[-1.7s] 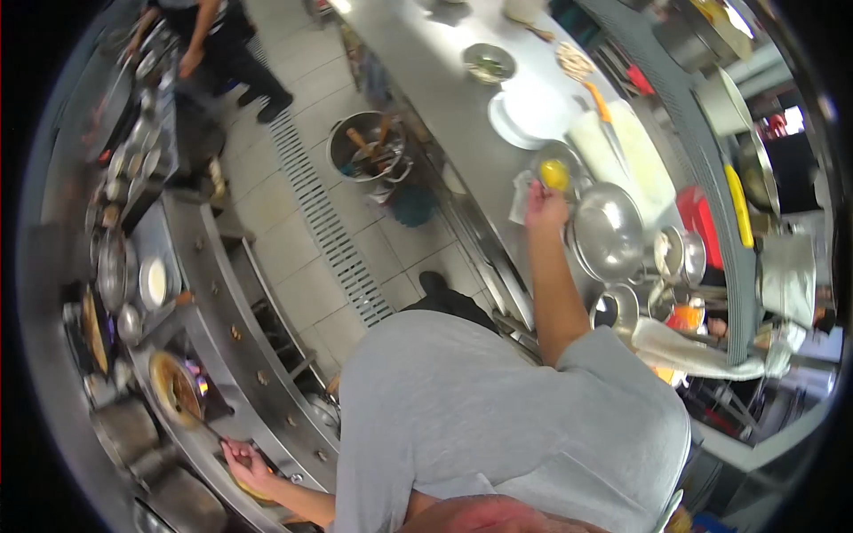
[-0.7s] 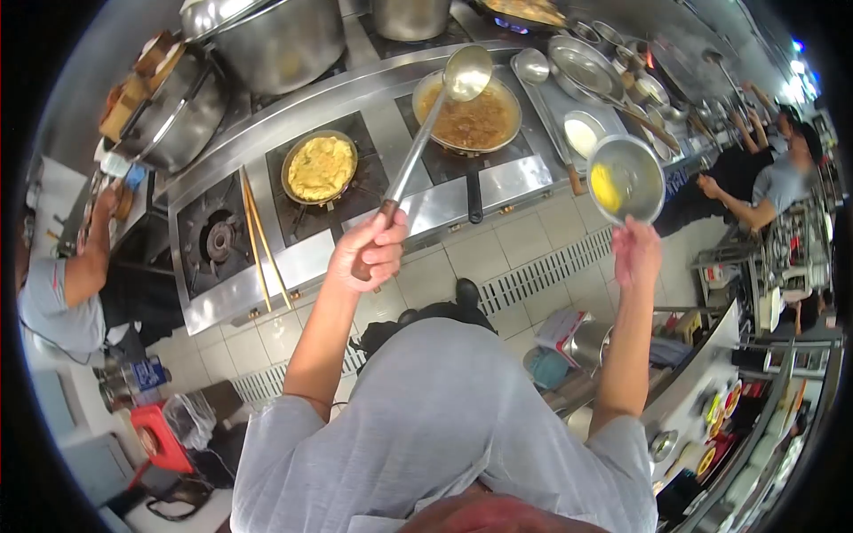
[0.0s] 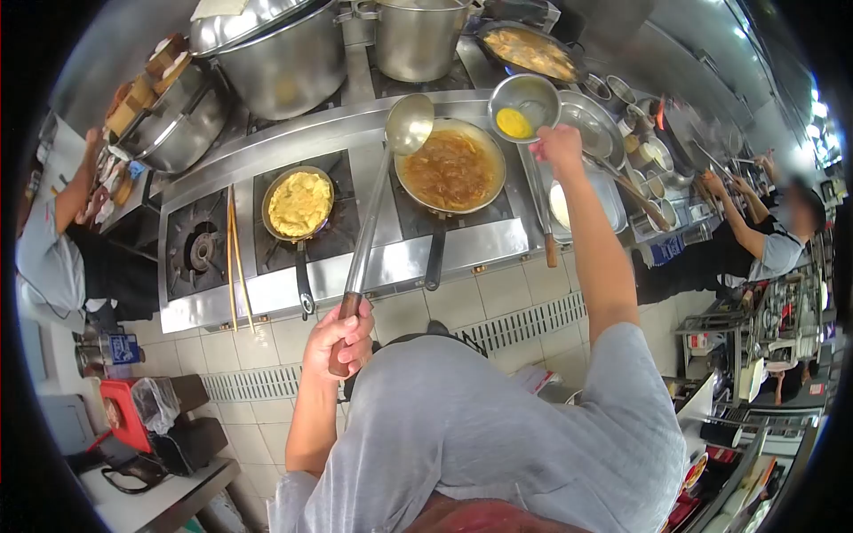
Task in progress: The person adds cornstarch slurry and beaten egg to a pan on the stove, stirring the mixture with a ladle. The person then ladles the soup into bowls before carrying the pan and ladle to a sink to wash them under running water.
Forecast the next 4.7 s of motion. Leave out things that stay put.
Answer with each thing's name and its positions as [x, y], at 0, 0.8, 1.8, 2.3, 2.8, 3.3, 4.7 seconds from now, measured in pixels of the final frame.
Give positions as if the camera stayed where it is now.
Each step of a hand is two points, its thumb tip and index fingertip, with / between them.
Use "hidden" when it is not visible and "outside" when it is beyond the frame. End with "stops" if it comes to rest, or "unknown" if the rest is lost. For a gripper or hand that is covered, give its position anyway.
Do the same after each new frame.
long steel ladle with wooden handle: [375, 213] [373, 204] [383, 195] [393, 202] [367, 228] [385, 236] [414, 265]
small steel egg bowl: [524, 108] [469, 103] [470, 103] [510, 121] [520, 160] [506, 345] outside
left hand: [349, 317]/[360, 313] [355, 311]/[368, 306] [362, 317]/[371, 311] [372, 320]/[378, 312] [330, 319]/[340, 312] [366, 307]/[362, 298] [368, 435]/[362, 432]
right hand: [539, 130]/[539, 136] [490, 121]/[492, 128] [500, 118]/[507, 124] [528, 146]/[527, 153] [517, 192]/[512, 190] [503, 377]/[499, 378] outside

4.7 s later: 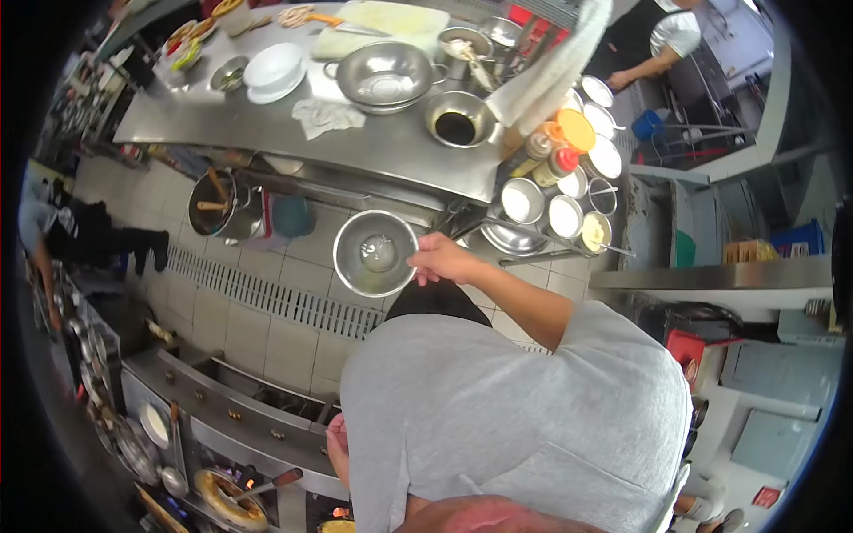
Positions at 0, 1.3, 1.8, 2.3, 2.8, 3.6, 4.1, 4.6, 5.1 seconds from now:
long steel ladle with wooden handle: [257, 490] [257, 490] [257, 490] [257, 490] [242, 486] [250, 532] outside outside outside
small steel scallion bowl: [231, 75] [231, 75] [231, 75] [231, 75] [234, 73] [159, 479] [209, 521] [209, 524] [216, 526]
left hand: [323, 432]/[341, 416] [362, 338]/[379, 325] [284, 389]/[293, 370] [286, 466]/[284, 449] [269, 476]/[271, 465] [293, 509]/[295, 510] [305, 521]/[307, 520] [307, 525]/[310, 523] [311, 525]/[314, 522]
right hand: [411, 260]/[409, 262] [605, 76]/[597, 80] [359, 148]/[362, 153] [224, 105]/[225, 115] [232, 86]/[230, 90] [151, 452]/[153, 446] [193, 503]/[191, 498] stops

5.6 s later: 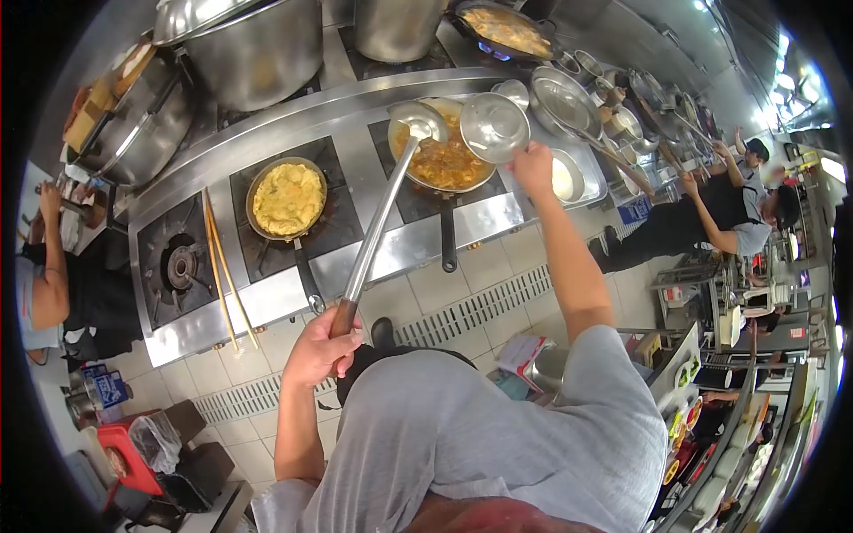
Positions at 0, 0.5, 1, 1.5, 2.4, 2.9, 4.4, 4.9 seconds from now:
long steel ladle with wooden handle: [381, 217] [424, 228] [428, 240] [457, 247] [479, 255] [421, 280] stops
small steel scallion bowl: [494, 128] [530, 144] [502, 114] [495, 132] [551, 282] [430, 384] [123, 495] hidden
left hand: [360, 338]/[357, 326] [385, 325]/[380, 316] [389, 342]/[383, 332] [397, 346]/[392, 333] [432, 296]/[429, 294] [365, 410]/[354, 393] [168, 519]/[170, 515] [152, 505]/[154, 501]
right hand: [518, 151]/[516, 157] [548, 171]/[548, 175] [513, 144]/[516, 144] [515, 153]/[519, 152] [560, 308]/[554, 304] [467, 382]/[459, 373] [123, 480]/[124, 478] unknown

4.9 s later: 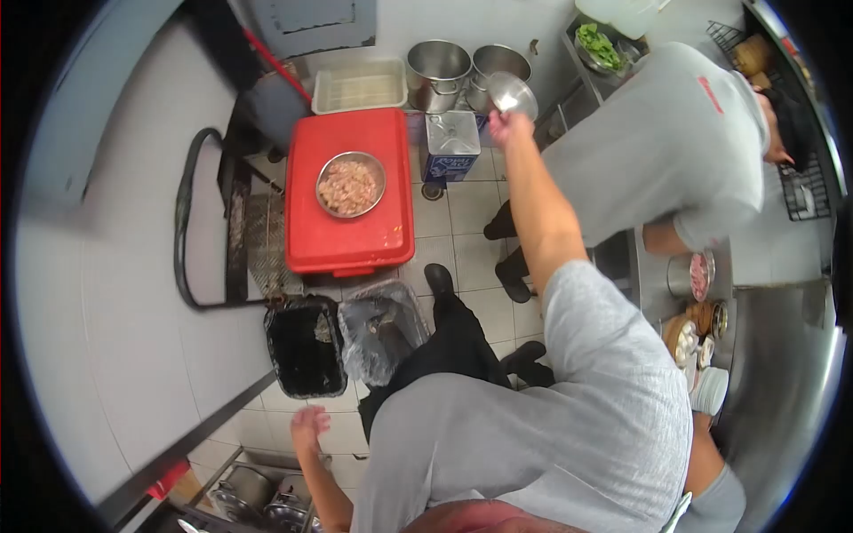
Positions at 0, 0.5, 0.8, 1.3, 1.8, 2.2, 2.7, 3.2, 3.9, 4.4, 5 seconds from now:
small steel scallion bowl: [509, 97] [612, 94] [614, 102] hidden hidden hidden hidden hidden hidden hidden hidden
left hand: [312, 408]/[318, 410] [382, 417]/[387, 425] [382, 398]/[386, 403] [379, 425]/[392, 430] [403, 503]/[411, 499] outside outside outside outside outside outside
right hand: [506, 113]/[504, 110] [601, 85]/[596, 86] [617, 104]/[617, 106] [540, 85]/[544, 94] [383, 504]/[380, 498] [364, 518]/[359, 511] outside outside outside outside outside

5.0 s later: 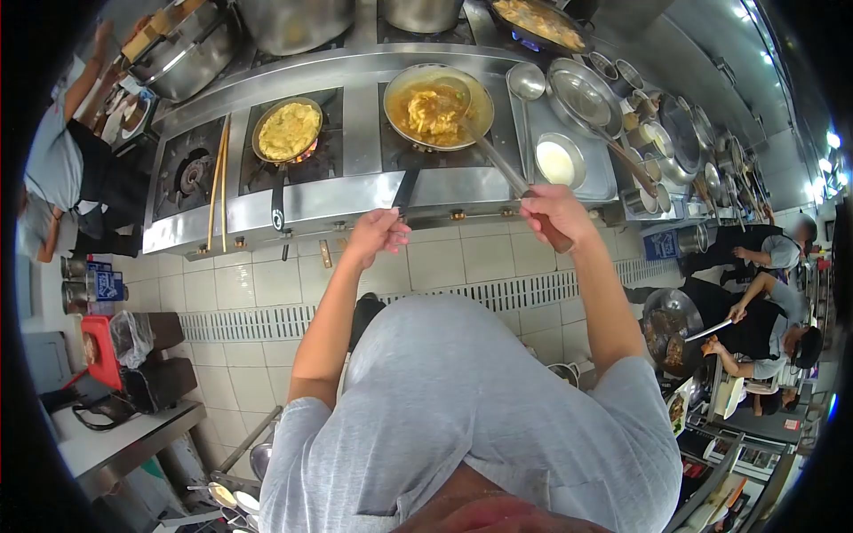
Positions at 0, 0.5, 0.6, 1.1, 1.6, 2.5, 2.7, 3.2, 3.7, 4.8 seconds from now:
long steel ladle with wooden handle: [496, 157] [502, 131] [489, 158] [489, 140] [485, 156] [496, 148] [477, 172] [503, 136] [477, 165] [462, 156]
left hand: [395, 209]/[400, 217] [350, 272]/[357, 277] [345, 280]/[353, 285] [343, 283]/[350, 288] [357, 283]/[354, 284] [553, 482]/[536, 441] [560, 531]/[594, 482] [384, 232]/[385, 228] [401, 203]/[407, 213] [398, 204]/[405, 216]
right hand: [524, 202]/[521, 203] [532, 203]/[535, 172] [515, 203]/[514, 181] [523, 197]/[520, 174] [515, 201]/[516, 193] [525, 205]/[522, 181] [506, 207]/[505, 205] [535, 215]/[534, 180] [506, 195]/[498, 188] [511, 188]/[501, 182]

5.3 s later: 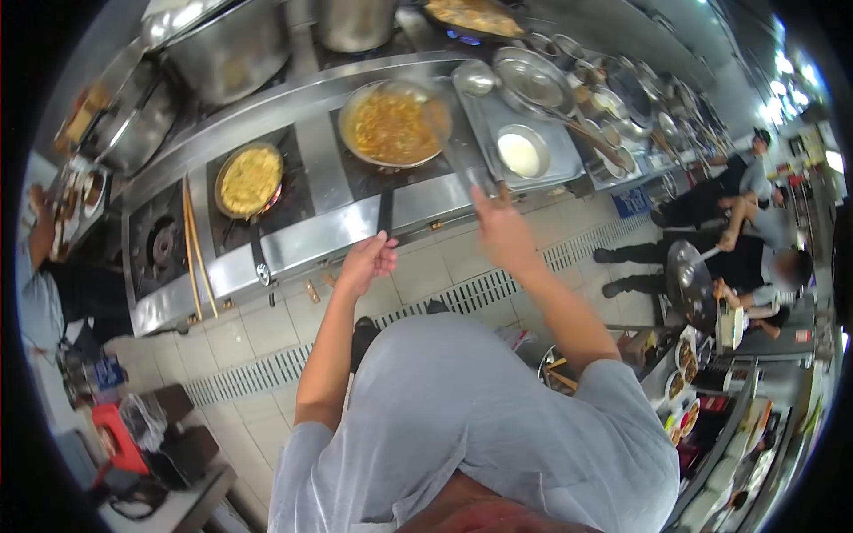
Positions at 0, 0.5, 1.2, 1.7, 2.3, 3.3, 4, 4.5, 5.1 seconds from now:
long steel ladle with wooden handle: [460, 163] [416, 190] [418, 192] stops
left hand: [384, 233]/[395, 246] [436, 245]/[446, 256] [456, 257]/[439, 252] [458, 256]/[438, 250] [461, 253]/[445, 249] [435, 294]/[419, 290] [436, 277]/[432, 280] [422, 297]/[421, 299] [376, 266]/[383, 270]
right hand: [486, 226]/[479, 189] [438, 273]/[442, 231] [613, 142]/[596, 147] [596, 141]/[593, 143] [597, 174]/[590, 173] [528, 194]/[522, 198] [525, 209]/[520, 208] [527, 195]/[522, 197] [477, 255]/[476, 239]

